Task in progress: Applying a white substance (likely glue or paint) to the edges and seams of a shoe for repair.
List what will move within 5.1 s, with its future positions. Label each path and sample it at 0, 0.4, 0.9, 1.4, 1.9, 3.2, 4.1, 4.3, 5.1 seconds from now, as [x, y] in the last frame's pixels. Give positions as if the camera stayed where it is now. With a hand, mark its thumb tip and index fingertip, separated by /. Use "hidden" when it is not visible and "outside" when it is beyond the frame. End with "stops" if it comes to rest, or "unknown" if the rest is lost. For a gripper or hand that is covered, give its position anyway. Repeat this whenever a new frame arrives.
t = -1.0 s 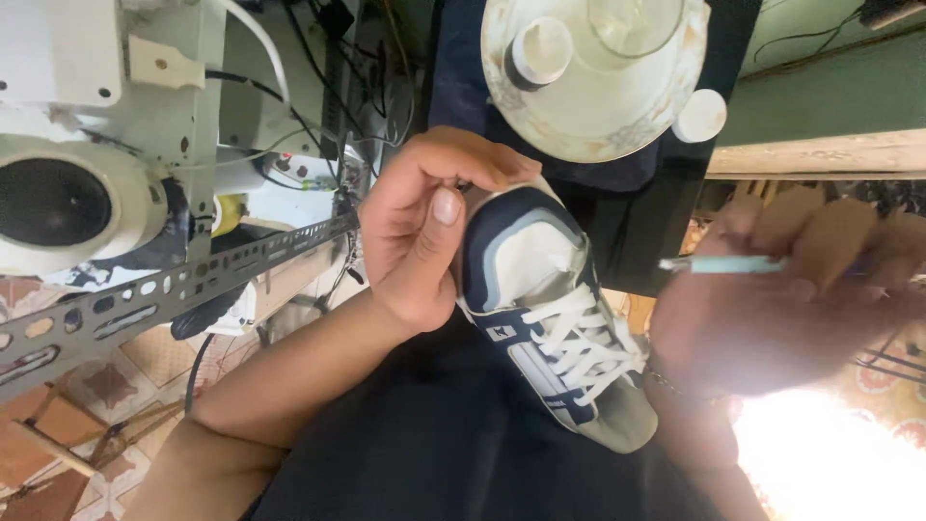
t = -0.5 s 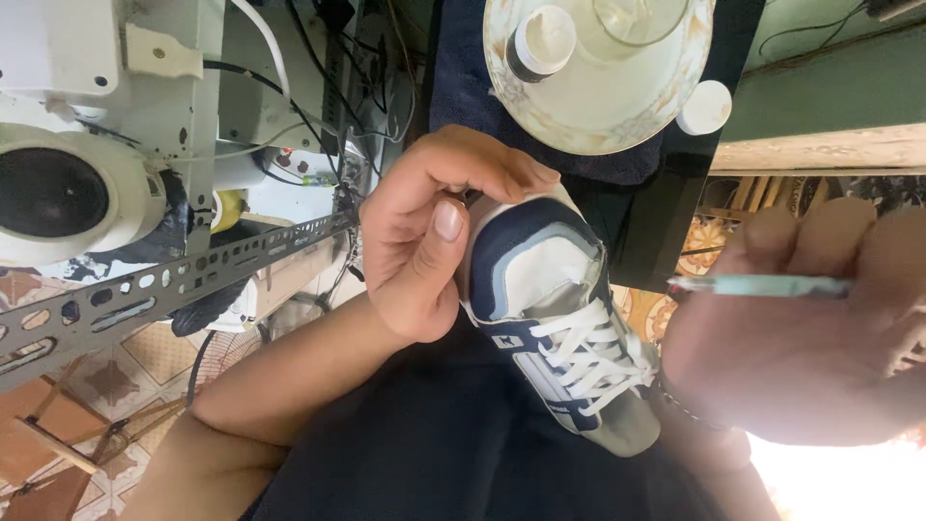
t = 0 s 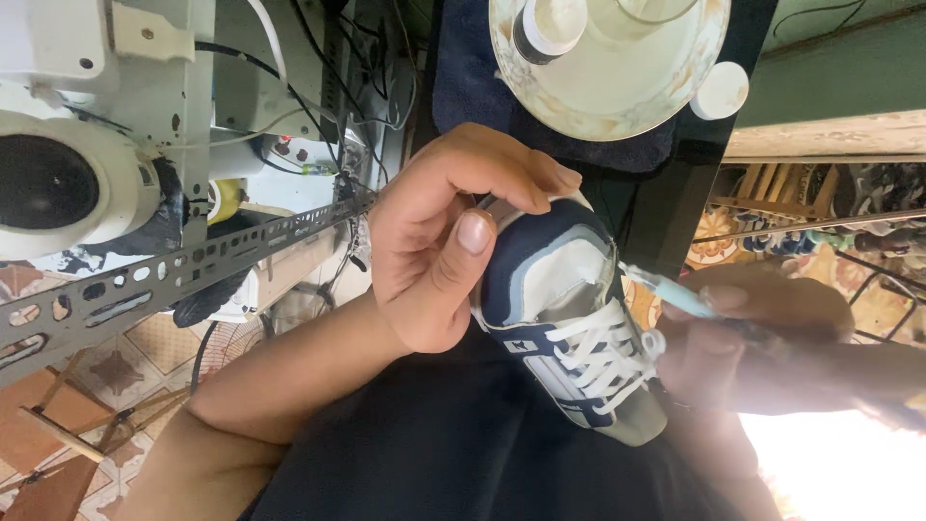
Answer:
white and navy sneaker: [570, 326] [584, 319] [567, 308] [570, 301] [545, 259] [535, 260] stops
light blue pen: [738, 324] [737, 330] [721, 315] [733, 316] [722, 195] [699, 178] stops
left hand: [477, 221]/[532, 202] [501, 219]/[546, 214] [488, 216]/[538, 197] [486, 209]/[536, 191] [438, 120]/[462, 113] [442, 136]/[464, 143] [456, 133]/[463, 136] [473, 114]/[490, 99] [475, 134]/[489, 78]
right hand: [764, 305]/[719, 313] [685, 304]/[768, 314] [693, 310]/[745, 304] [695, 301]/[769, 297] [687, 183]/[728, 185] [675, 167]/[702, 170] [669, 163]/[696, 164] stops

